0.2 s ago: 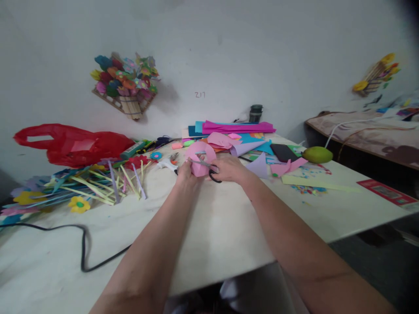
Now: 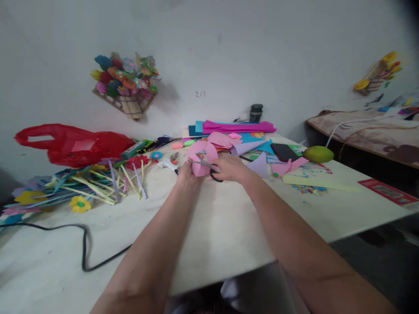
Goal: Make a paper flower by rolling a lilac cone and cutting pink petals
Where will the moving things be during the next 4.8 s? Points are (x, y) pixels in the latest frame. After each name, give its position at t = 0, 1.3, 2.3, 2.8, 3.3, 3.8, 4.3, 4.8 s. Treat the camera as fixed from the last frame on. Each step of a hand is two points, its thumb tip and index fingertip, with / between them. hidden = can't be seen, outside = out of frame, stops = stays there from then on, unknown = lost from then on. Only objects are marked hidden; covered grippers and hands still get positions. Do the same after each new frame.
right hand: (209, 176)/(214, 168) (204, 177)/(210, 173) (205, 175)/(205, 172) (204, 177)/(206, 175) (203, 175)/(209, 175) stops

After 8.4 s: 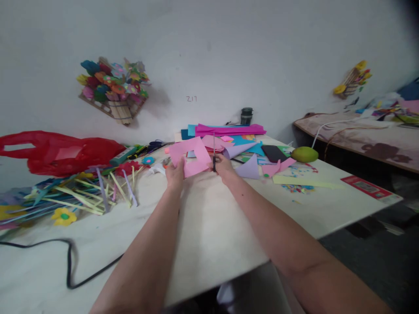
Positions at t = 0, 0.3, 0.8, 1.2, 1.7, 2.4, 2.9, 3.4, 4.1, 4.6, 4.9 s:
pink paper with square hole: (190, 156) (198, 160) (199, 163) (200, 164) (194, 160) (187, 166) stops
black-handled scissors: (214, 157) (219, 152) (220, 153) (219, 152) (223, 146) (202, 171) stops
left hand: (183, 157)/(183, 160) (189, 157)/(191, 162) (189, 158)/(191, 164) (191, 160)/(191, 164) (186, 158)/(187, 161) (183, 157)/(184, 160) (182, 159)/(183, 159) (184, 159)/(185, 157) stops
right hand: (205, 161)/(209, 156) (209, 158)/(213, 153) (209, 157)/(213, 152) (210, 157)/(213, 152) (217, 151)/(222, 145) (199, 176)/(202, 171) (200, 176)/(202, 167) (200, 176)/(202, 165) stops

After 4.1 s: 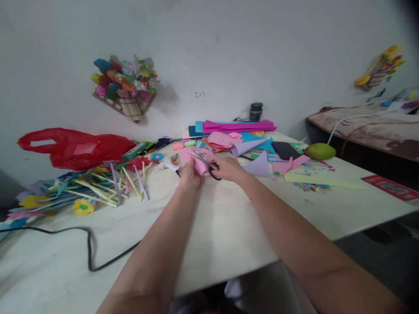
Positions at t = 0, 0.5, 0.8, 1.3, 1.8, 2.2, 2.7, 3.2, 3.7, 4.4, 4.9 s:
pink paper with square hole: (196, 160) (195, 161) (196, 160) (196, 161) (196, 161) (202, 166) (204, 166) (211, 154) (208, 155) (214, 155) (213, 154)
black-handled scissors: (209, 165) (210, 165) (210, 164) (210, 165) (210, 164) (221, 152) (227, 148) (238, 145) stops
left hand: (192, 156)/(194, 152) (192, 156)/(193, 151) (195, 156)/(194, 154) (194, 156)/(194, 154) (192, 157)/(193, 153) (191, 158)/(196, 152) (183, 154)/(200, 155) (192, 153)/(204, 152) (207, 163)/(206, 159) (196, 153)/(204, 156) (207, 159)/(208, 156)
right hand: (208, 172)/(208, 162) (210, 170)/(208, 161) (209, 171)/(208, 159) (210, 170)/(208, 159) (210, 169)/(207, 159) (216, 155)/(218, 156) (219, 155)/(222, 149) (227, 148)/(233, 143) (224, 148)/(231, 145) (222, 152)/(227, 143) (223, 152)/(230, 143)

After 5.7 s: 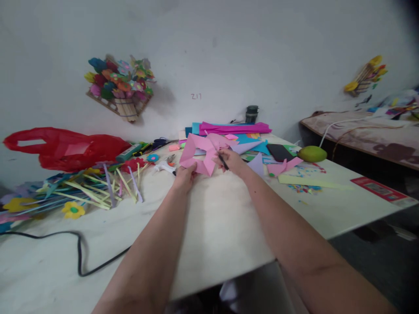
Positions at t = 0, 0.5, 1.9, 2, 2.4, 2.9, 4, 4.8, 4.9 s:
pink paper with square hole: (200, 154) (200, 155) (199, 164) stops
black-handled scissors: (219, 155) (215, 165) stops
right hand: (210, 160)/(216, 157) (211, 173)/(215, 168) (217, 171)/(215, 164) stops

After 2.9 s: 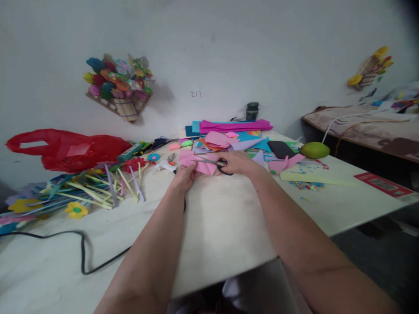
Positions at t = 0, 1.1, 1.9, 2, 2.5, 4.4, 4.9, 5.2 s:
pink paper with square hole: (200, 162) (199, 161) (198, 161) (198, 161) (199, 161) (212, 174) stops
black-handled scissors: (217, 163) (217, 163) (216, 164) (216, 164) (216, 164) (230, 174) stops
left hand: (199, 161)/(196, 157) (200, 161)/(197, 155) (201, 160)/(197, 155) (202, 161)/(198, 156) (202, 161)/(199, 157) (203, 170)/(211, 166) (204, 166)/(205, 166) (202, 164)/(203, 164)

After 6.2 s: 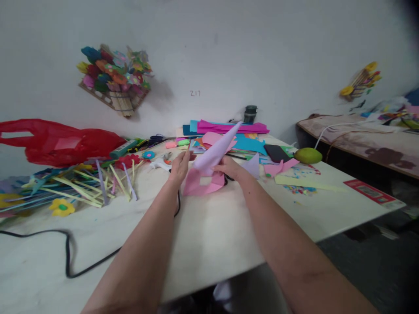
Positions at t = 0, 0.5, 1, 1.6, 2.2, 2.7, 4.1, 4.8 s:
tall lilac paper cone: (215, 153) (208, 156) (206, 157) (201, 154) (196, 160) (199, 161) stops
left hand: (190, 151)/(196, 154) (203, 158)/(207, 162) (200, 159)/(204, 167) (208, 160)/(200, 163) (206, 161)/(198, 158) (208, 163)/(202, 159) (210, 168)/(206, 161) (211, 172)/(206, 162)
right hand: (211, 169)/(211, 166) (207, 172)/(206, 158) (202, 172)/(202, 159) (198, 180)/(199, 165) (215, 187)/(207, 165) (214, 188)/(205, 168) (213, 189)/(206, 166) (215, 190)/(206, 164)

